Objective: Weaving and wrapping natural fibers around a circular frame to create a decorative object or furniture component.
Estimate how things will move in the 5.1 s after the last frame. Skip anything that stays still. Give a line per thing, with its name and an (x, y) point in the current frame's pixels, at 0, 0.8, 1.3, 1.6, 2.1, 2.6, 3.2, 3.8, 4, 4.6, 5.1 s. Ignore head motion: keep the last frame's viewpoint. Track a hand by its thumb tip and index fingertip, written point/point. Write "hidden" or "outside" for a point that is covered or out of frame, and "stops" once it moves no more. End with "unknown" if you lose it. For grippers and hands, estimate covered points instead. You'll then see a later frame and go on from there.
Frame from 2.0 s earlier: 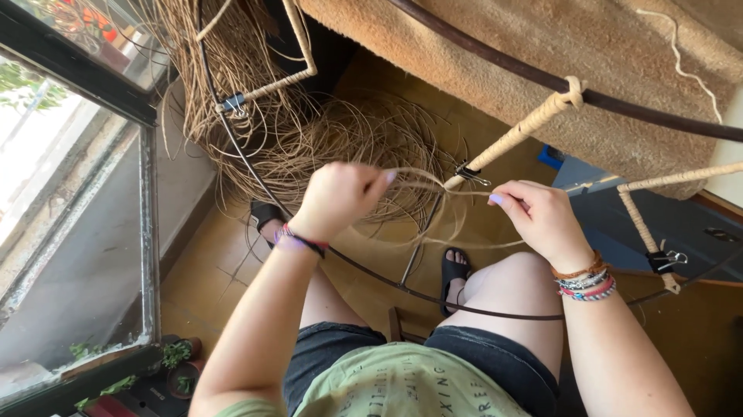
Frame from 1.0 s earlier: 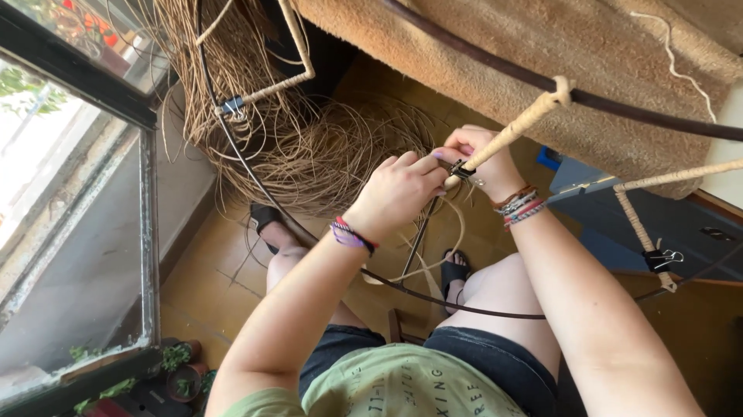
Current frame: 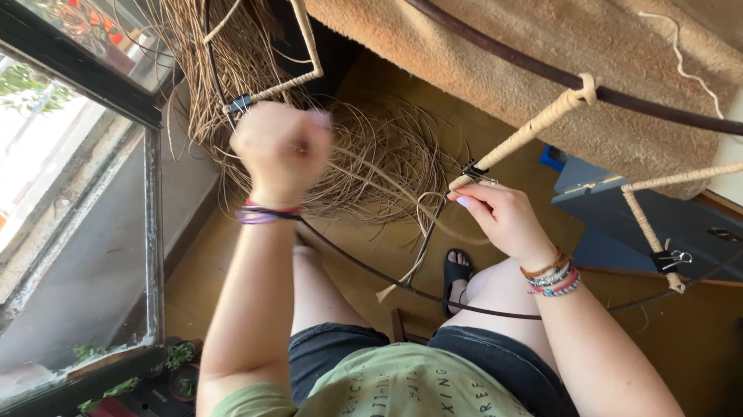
flat tan fiber strand: (406, 197) (439, 247) (451, 215) (441, 236) (453, 213) (448, 201) (425, 179) (423, 206) (422, 205) (416, 261) (413, 231)
left hand: (309, 123)/(318, 139) (407, 236)/(420, 229) (448, 186)/(410, 186) (430, 199)/(429, 190) (435, 212)/(427, 209) (444, 229)/(429, 244) (436, 216)/(429, 217) (445, 250)/(432, 249) (431, 231)/(433, 236) (419, 208)/(422, 204) (385, 220)/(390, 223)
right hand: (459, 195)/(452, 191) (484, 197)/(476, 201) (484, 199)/(478, 200) (483, 196)/(476, 198) (449, 179)/(445, 159) (465, 198)/(463, 196) (458, 185)/(457, 170) (450, 203)/(435, 194) (444, 209)/(434, 193) (452, 196)/(446, 196) (452, 194)/(444, 191)

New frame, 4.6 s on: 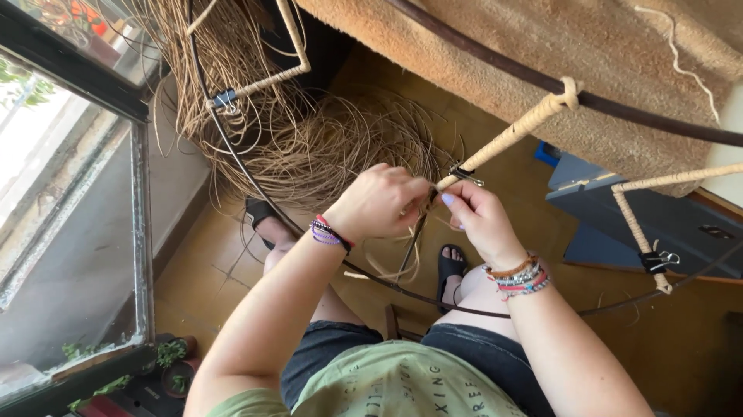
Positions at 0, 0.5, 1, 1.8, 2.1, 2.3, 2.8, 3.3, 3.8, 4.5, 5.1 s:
flat tan fiber strand: (409, 261) (406, 229) (400, 220) (447, 205) (425, 212) (446, 208) (396, 200) (424, 234) (440, 213) (408, 212) (451, 239)
left hand: (412, 207)/(415, 203) (377, 218)/(383, 222) (389, 175)/(358, 173) (441, 194)/(438, 181) (431, 238)/(433, 240) (451, 264)/(442, 271) (337, 147)/(314, 172) (438, 196)/(455, 171) (430, 239)/(432, 241) (373, 174)/(358, 202) (423, 192)/(450, 166)
right hand: (445, 195)/(439, 195) (445, 192)/(437, 190) (443, 195)/(438, 192) (446, 151)/(451, 155) (460, 214)/(452, 210) (451, 207)/(428, 199) (451, 195)/(448, 204) (478, 172)/(476, 173) (455, 215)/(445, 209) (451, 200)/(448, 198) (476, 169)/(474, 169)

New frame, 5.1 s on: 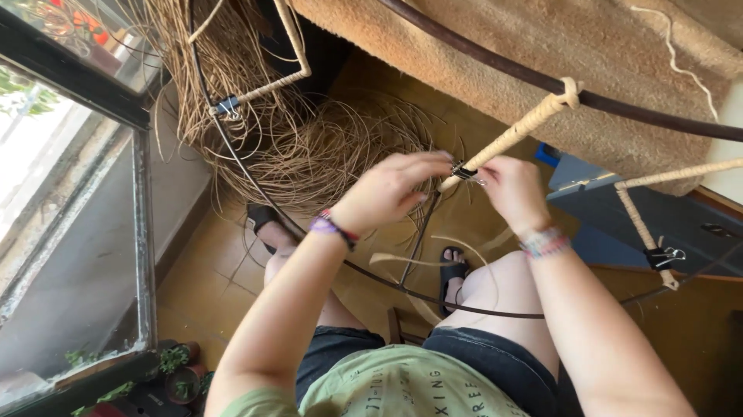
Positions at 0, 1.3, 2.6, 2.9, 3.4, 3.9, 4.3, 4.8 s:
flat tan fiber strand: (453, 241) (382, 225) (366, 211) (384, 232) (412, 258) (449, 262) (402, 247) (392, 212)
left hand: (425, 195)/(450, 169) (338, 146)/(342, 160) (267, 131)/(278, 187) (372, 169)/(382, 163) (420, 203)/(413, 212) (445, 267)/(429, 275) (375, 179)/(364, 194) (372, 126)/(365, 160)
right hand: (477, 171)/(475, 171) (460, 203)/(457, 204) (454, 205)/(454, 217) (472, 187)/(473, 198) (459, 205)/(459, 196) (450, 207)/(431, 202) (448, 212)/(437, 218) (454, 215)/(445, 224)

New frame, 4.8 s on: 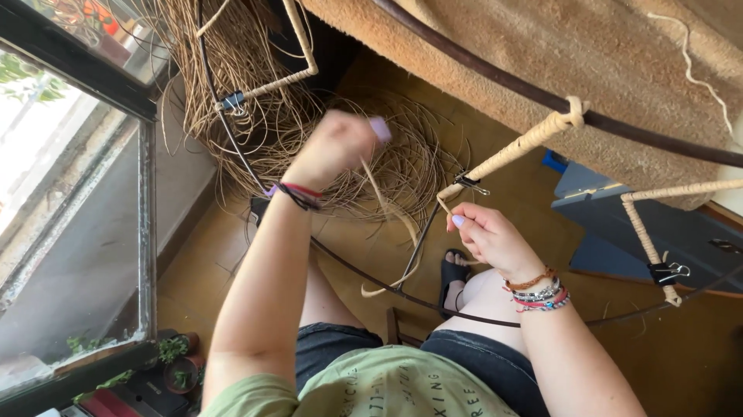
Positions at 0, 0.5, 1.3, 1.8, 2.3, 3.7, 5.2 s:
flat tan fiber strand: (395, 214) (419, 281) (420, 278) (422, 289) (420, 281) (386, 169) (427, 230)
circular metal frame with wrapped spokes: (504, 156) (504, 156) (493, 156) (498, 155) (490, 165) stops
left hand: (379, 127)/(370, 160) (414, 268)/(422, 273) (436, 207)/(442, 196) (437, 207)/(443, 196) (421, 206)/(445, 196) (303, 78)/(302, 127) (406, 298)/(441, 302)
right hand: (457, 219)/(448, 228) (456, 218)/(446, 227) (453, 217)/(442, 224) (449, 228)/(441, 228) (434, 197)/(442, 211) (466, 212)/(476, 233) (470, 217)/(495, 237)

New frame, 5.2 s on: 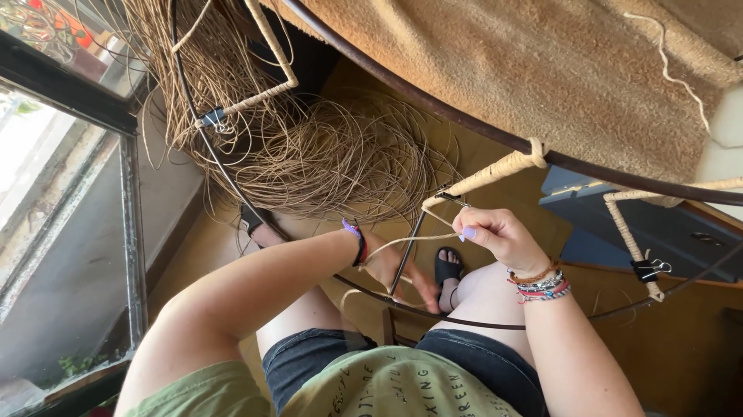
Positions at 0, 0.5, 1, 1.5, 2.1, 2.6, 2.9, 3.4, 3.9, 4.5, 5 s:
flat tan fiber strand: (418, 239) (370, 230) (433, 216) (412, 218) (405, 242) (392, 264) (361, 321) (396, 274) (372, 180) (429, 247) (425, 259)
left hand: (400, 306)/(435, 308) (313, 145)/(301, 135) (382, 194)/(368, 184) (404, 193)/(409, 185) (374, 172)/(399, 173) (423, 210)/(428, 223) (417, 205)/(410, 215) (444, 223)/(446, 223) (299, 101)/(299, 133) (391, 294)/(440, 267) (387, 286)/(423, 273)
right hand: (459, 227)/(485, 246) (464, 220)/(481, 249) (487, 213)/(495, 237) (454, 226)/(458, 250) (433, 250)/(448, 260) (429, 243)/(441, 256) (445, 241)/(436, 227) (447, 232)/(441, 235) (457, 228)/(460, 250) (465, 220)/(484, 248) (460, 230)/(455, 234)

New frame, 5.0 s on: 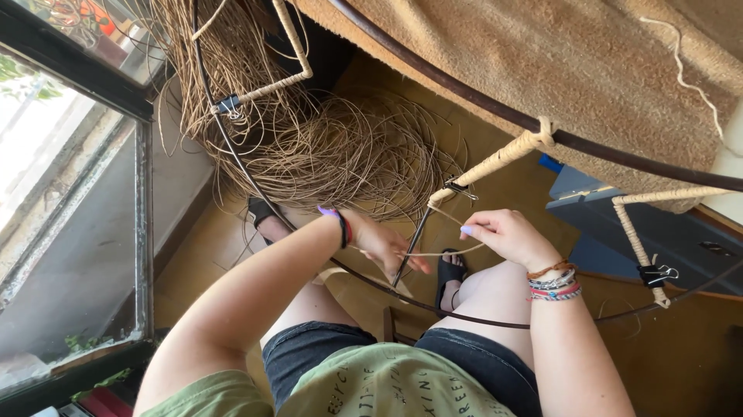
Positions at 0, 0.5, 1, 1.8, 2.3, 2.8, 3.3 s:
flat tan fiber strand: (430, 254) (408, 242) (434, 211) (394, 194) (391, 246) (404, 276) (401, 216)
left hand: (391, 278)/(427, 268) (404, 197)/(439, 173) (418, 193)/(409, 205) (339, 156)/(324, 173) (421, 216)/(448, 211) (439, 213)/(429, 217) (354, 199)/(350, 216)
right hand: (466, 226)/(461, 230) (434, 221)/(437, 239) (453, 216)/(448, 206) (460, 210)/(463, 234) (435, 237)/(443, 244) (453, 229)/(447, 202) (452, 212)/(475, 244)

